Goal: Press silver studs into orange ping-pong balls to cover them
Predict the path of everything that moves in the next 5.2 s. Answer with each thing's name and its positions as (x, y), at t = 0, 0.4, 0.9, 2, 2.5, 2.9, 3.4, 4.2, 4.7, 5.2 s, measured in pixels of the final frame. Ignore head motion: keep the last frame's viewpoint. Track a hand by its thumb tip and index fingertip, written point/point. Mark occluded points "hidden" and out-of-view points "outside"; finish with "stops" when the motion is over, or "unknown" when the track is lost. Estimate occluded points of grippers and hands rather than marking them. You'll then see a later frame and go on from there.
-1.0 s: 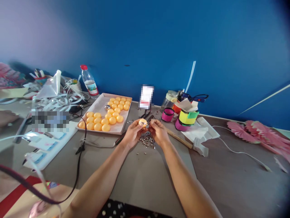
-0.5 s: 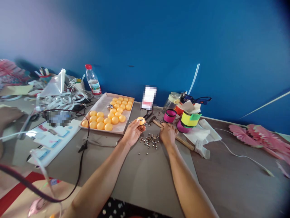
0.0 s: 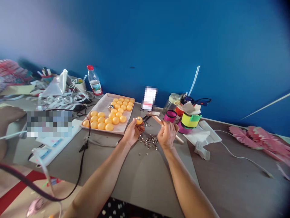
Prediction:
orange ping-pong ball with silver studs: (139, 121) (138, 120) (138, 120) (139, 121) (139, 121) (139, 122) (141, 123) (143, 123) (145, 123) (146, 124)
wooden-handled hammer: (164, 125) (160, 125) (161, 125) (172, 130) (172, 133) stops
left hand: (136, 117)/(141, 120) (136, 117)/(139, 119) (139, 119)/(138, 116) (141, 120)/(138, 117) (142, 121)/(140, 118) (142, 121)/(140, 118) (143, 122)/(142, 119) (145, 123)/(143, 119) (145, 123)/(145, 119) (146, 124)/(147, 119)
right hand: (163, 125)/(160, 121) (159, 127)/(156, 122) (160, 126)/(156, 122) (166, 125)/(164, 121) (163, 127)/(161, 125) (148, 136)/(148, 132) (151, 131)/(149, 133) (152, 126)/(151, 127) (151, 126)/(151, 126) (149, 126)/(149, 126)

